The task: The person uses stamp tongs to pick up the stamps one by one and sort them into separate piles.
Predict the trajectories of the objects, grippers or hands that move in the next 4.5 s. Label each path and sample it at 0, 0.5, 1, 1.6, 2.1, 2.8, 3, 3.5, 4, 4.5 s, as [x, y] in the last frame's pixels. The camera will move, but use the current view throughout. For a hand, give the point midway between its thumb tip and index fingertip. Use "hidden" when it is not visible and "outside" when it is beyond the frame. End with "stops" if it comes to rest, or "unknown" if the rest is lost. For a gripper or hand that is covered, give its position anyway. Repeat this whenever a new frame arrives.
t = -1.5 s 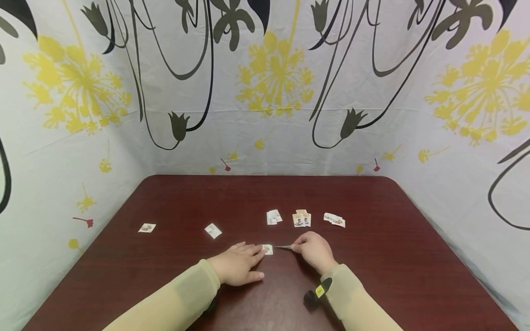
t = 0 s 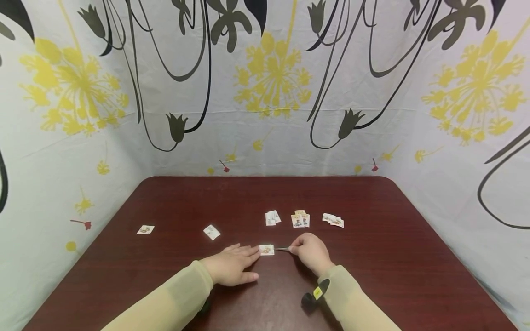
metal stamp tongs: [283, 249] [287, 247] [295, 241] [308, 235] [323, 229] [341, 228] [342, 228] [343, 227] stops
white stamp with orange-brown picture: [267, 250] [269, 248] [279, 240] [291, 233] [306, 225] [324, 222] [325, 221] stops
white stamp with pale drawing: [212, 233] [212, 233] [212, 232] [212, 232] [218, 235] [225, 238] stops
left hand: [264, 266] [251, 259] [227, 246] [225, 248] unknown
right hand: [296, 250] [299, 247] [308, 242] [320, 237] [336, 234] [352, 232] [354, 232] [354, 232] [357, 231] [359, 230]

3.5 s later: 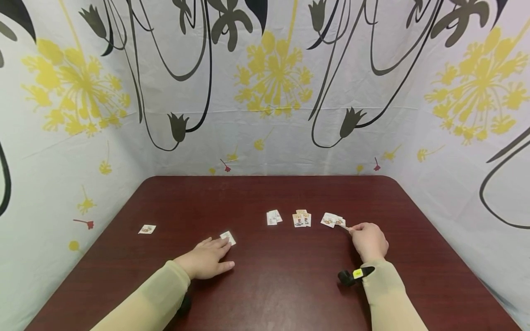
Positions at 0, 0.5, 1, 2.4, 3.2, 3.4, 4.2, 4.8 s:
metal stamp tongs: [344, 227] [346, 228] [347, 227] [294, 239] [285, 249] [284, 249] [281, 253] [282, 253]
white stamp with pale drawing: [227, 238] [228, 238] [227, 239] [250, 242] [262, 246] stops
right hand: [356, 231] [359, 231] [361, 230] [306, 241] [298, 251] [297, 251] stops

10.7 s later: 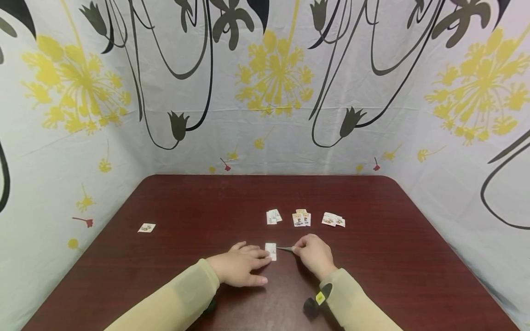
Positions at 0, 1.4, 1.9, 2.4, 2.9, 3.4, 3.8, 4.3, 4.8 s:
metal stamp tongs: [287, 248] [287, 251] [287, 251] [286, 251] [287, 252] [288, 248] [290, 242] [292, 227] [293, 221]
white stamp with pale drawing: [271, 252] [272, 251] [271, 251] [270, 251] [271, 252] [273, 248] [275, 241] [277, 226] [279, 219]
white stamp with orange-brown picture: [147, 228] [147, 228] [147, 228] [147, 228] [146, 228] [156, 230] [179, 232] [216, 241] [243, 251]
left hand: [274, 270] [275, 271] [262, 265] [212, 244] [166, 233] [172, 236] [192, 242] [225, 255] [250, 267]
right hand: [299, 250] [300, 253] [300, 252] [299, 253] [299, 253] [300, 249] [302, 243] [304, 229] [305, 222]

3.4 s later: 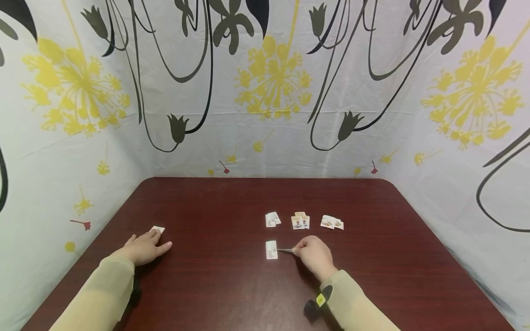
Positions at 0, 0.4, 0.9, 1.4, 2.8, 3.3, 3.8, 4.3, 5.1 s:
metal stamp tongs: [287, 250] [289, 244] [291, 230] [292, 223] [290, 241] [286, 253] stops
white stamp with pale drawing: [272, 250] [274, 243] [277, 228] [278, 222] stops
white stamp with orange-brown picture: [156, 232] [178, 234] [215, 243] [242, 252] [258, 256] [261, 256] [263, 256] [266, 256] [268, 256]
left hand: [170, 238] [191, 245] [224, 257] [249, 270] [264, 273] unknown
right hand: [299, 251] [301, 245] [303, 231] [304, 224] [302, 243] [299, 254] [296, 257] stops

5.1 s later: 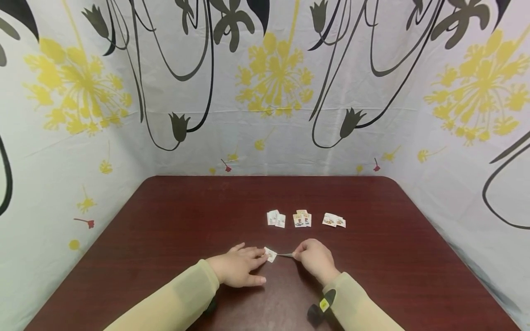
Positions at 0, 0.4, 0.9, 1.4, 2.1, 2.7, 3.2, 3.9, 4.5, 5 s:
metal stamp tongs: [287, 255] [287, 255] [288, 253] [288, 252] [288, 256] [288, 255] [288, 255] [326, 237] [354, 232] [371, 227]
white stamp with orange-brown picture: [269, 255] [269, 255] [270, 255] hidden hidden [271, 254] [271, 254] [308, 233] [337, 227] [337, 227]
right hand: [300, 256] [299, 255] [300, 255] [300, 254] [300, 257] [300, 257] [301, 256] [338, 242] [366, 238] [381, 233]

